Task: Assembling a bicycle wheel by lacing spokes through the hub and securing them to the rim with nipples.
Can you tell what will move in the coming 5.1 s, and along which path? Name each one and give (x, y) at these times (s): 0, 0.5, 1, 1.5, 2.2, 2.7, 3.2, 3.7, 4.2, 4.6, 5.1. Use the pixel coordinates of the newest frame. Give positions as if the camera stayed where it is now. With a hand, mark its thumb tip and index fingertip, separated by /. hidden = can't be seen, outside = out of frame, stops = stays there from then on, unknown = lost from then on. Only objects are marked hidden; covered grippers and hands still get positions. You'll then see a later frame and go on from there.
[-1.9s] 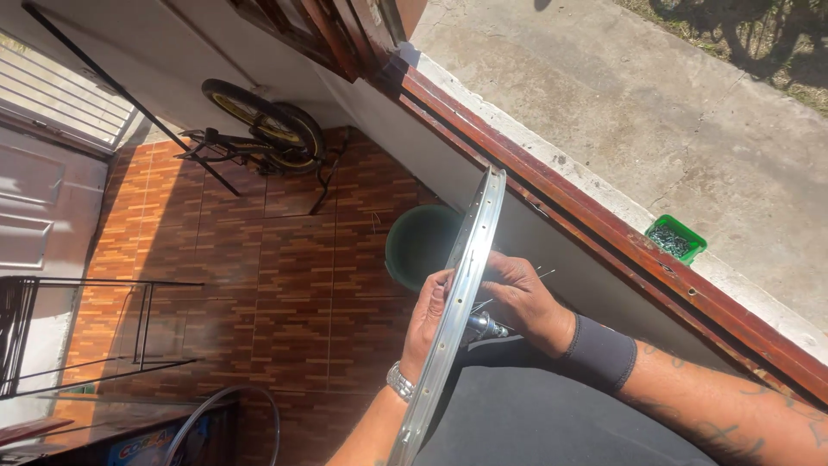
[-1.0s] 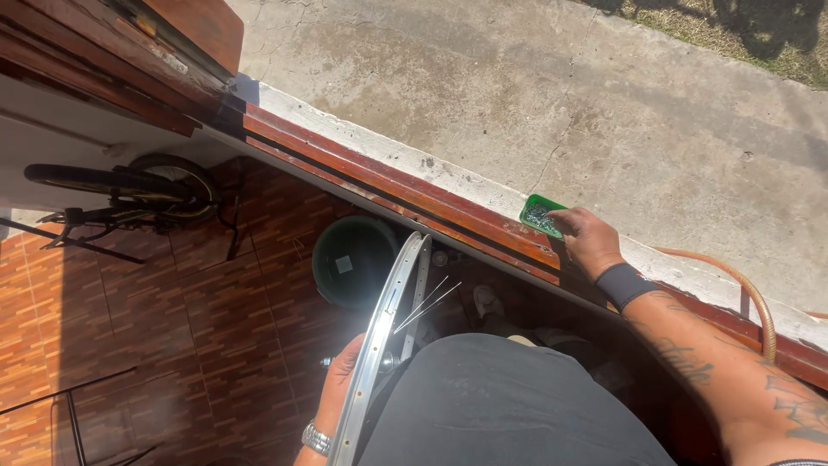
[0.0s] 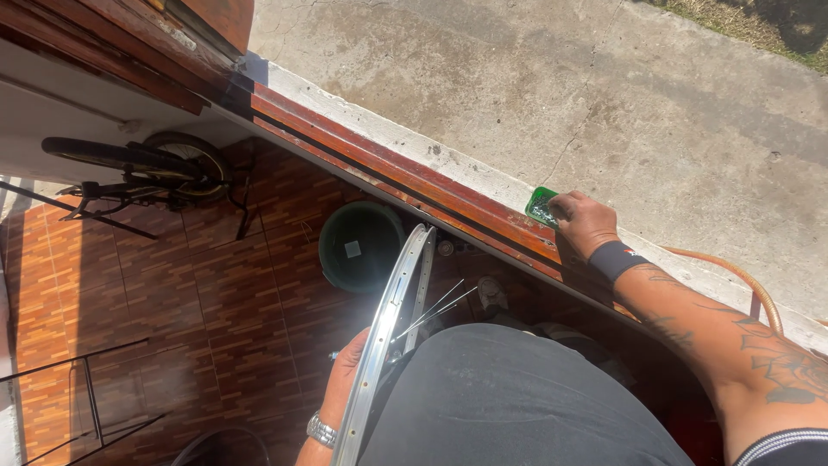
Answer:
silver bicycle rim: (380, 337) (388, 347) (385, 354) (387, 359) (385, 358) (384, 361) (383, 364) (383, 364) (385, 363) (385, 362) (374, 370)
thin steel spoke: hidden (406, 286) (404, 298) (406, 303) (406, 302) (402, 303) (402, 305) (401, 306) (402, 303) (403, 304) (398, 295)
small silver spoke nipple: hidden (415, 270) (401, 281) (404, 287) (403, 284) (398, 285) (400, 286) (399, 288) (398, 285) (401, 286) (404, 267)
left hand: (389, 353)/(387, 325) (389, 345)/(395, 323) (385, 344)/(392, 323) (387, 346)/(394, 325) (386, 344)/(395, 329) (384, 345)/(395, 332) (382, 347)/(393, 333) (382, 347)/(393, 333) (384, 346)/(395, 332) (386, 346)/(396, 333) (363, 346)/(385, 336)
right hand: (554, 212)/(554, 208) (438, 270)/(427, 260) (415, 278)/(405, 270) (419, 281)/(410, 274) (404, 279)/(409, 279) (406, 278)/(404, 279) (410, 282)/(411, 264) (416, 273)/(396, 254) (414, 276)/(401, 275) (413, 280)/(404, 281) (420, 264)/(413, 247)

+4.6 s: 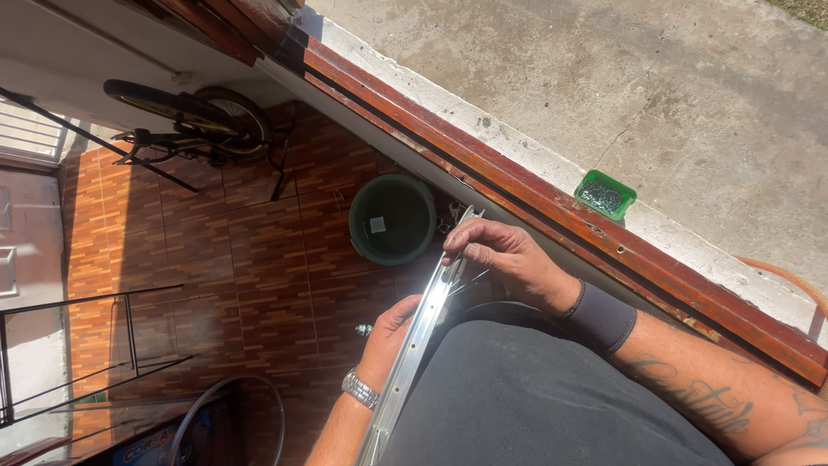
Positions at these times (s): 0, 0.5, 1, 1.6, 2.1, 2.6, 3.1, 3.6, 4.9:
silver bicycle rim: (419, 326) (409, 332) (410, 334) (319, 327) (328, 331) (321, 331) (320, 335) (311, 330) (292, 317)
silver wheel hub with loose spokes: hidden hidden hidden (375, 333) (372, 336) (370, 346) (366, 348) (363, 347) (370, 324)
thin steel spoke: (442, 272) (440, 261) (426, 284) (307, 299) (320, 313) (309, 329) (309, 341) (296, 341) (276, 327)
small silver spoke nipple: (449, 250) (452, 232) (441, 263) (288, 279) (310, 297) (293, 314) (294, 329) (275, 331) (251, 321)
left hand: (422, 311)/(432, 300) (401, 307)/(423, 300) (388, 342)/(423, 314) (301, 370)/(343, 315) (307, 387)/(349, 315) (301, 407)/(341, 326) (297, 421)/(337, 328) (288, 421)/(331, 327) (266, 398)/(308, 313)
right hand: (462, 245)/(453, 245) (471, 230)/(463, 213) (446, 323)/(451, 311) (430, 317)/(408, 313) (402, 318)/(397, 315) (427, 307)/(412, 305) (442, 282)/(439, 278) (392, 328)/(389, 323) (380, 310)/(373, 315)

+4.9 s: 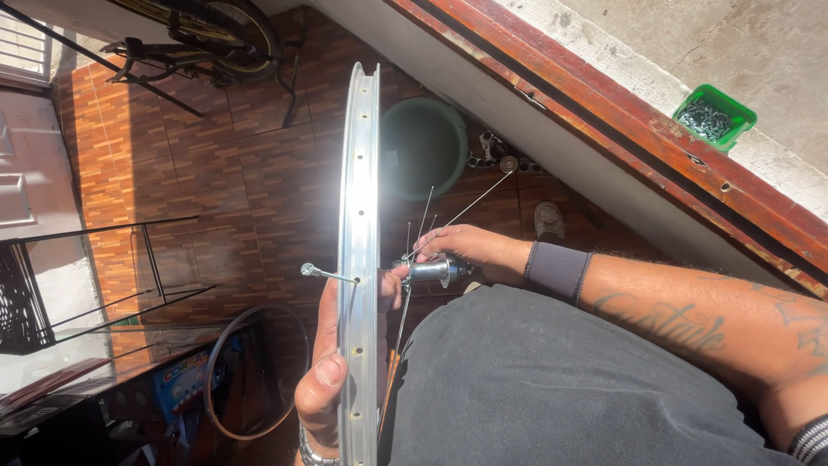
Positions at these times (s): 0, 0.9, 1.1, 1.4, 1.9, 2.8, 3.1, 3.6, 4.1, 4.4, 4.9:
silver bicycle rim: (358, 265) (361, 267) (372, 267) (389, 270) (395, 282) (414, 311) (399, 304) (403, 282) (414, 278) (414, 273) (429, 273)
silver wheel hub with loose spokes: (430, 271) (439, 277) (435, 276) (437, 279) (451, 290) (449, 311) (427, 313) (387, 293) (387, 305) (387, 312) (395, 314)
thin steel spoke: (340, 277) (340, 268) (357, 259) (380, 256) (387, 253) hidden hidden hidden hidden hidden hidden
thin steel spoke: (468, 207) (496, 213) (476, 225) (482, 235) (498, 183) (470, 210) hidden hidden hidden hidden hidden
small silver spoke nipple: (309, 269) (310, 256) (336, 246) (369, 244) (375, 238) hidden hidden hidden hidden hidden hidden
left hand: (339, 367)/(374, 260) (345, 349)/(382, 270) (357, 343)/(385, 255) (370, 340)/(398, 257) (372, 338)/(409, 255) (382, 320)/(427, 305) (381, 319)/(416, 297) (374, 334)/(410, 305) (376, 355)/(407, 322) (377, 360)/(405, 328) (383, 365)/(412, 337)
right hand: (429, 252)/(418, 257) (443, 263)/(435, 266) (465, 262)/(453, 263) (505, 234)/(496, 228) (516, 177)/(503, 161) (458, 271)/(454, 242) (446, 269)/(439, 252) (437, 265)/(437, 253) (448, 276)/(431, 237) (447, 285)/(420, 240) (436, 286)/(413, 259)

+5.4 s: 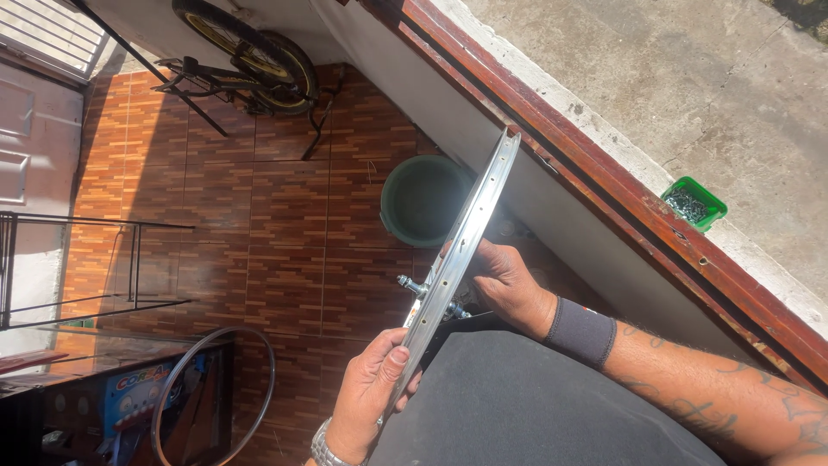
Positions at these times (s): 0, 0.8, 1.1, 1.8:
silver bicycle rim: (452, 272) (466, 279) (474, 274) (492, 266)
silver wheel hub with loose spokes: (431, 296) (481, 306) (490, 299) hidden
thin steel spoke: hidden (481, 230) (506, 237) hidden
left hand: (402, 346)/(425, 333) (455, 274)/(461, 248) (478, 285)/(485, 257) (488, 289)/(493, 269)
right hand: (462, 273)/(445, 255) (467, 244)/(461, 240) (519, 270)/(500, 250) (706, 225)/(697, 208)

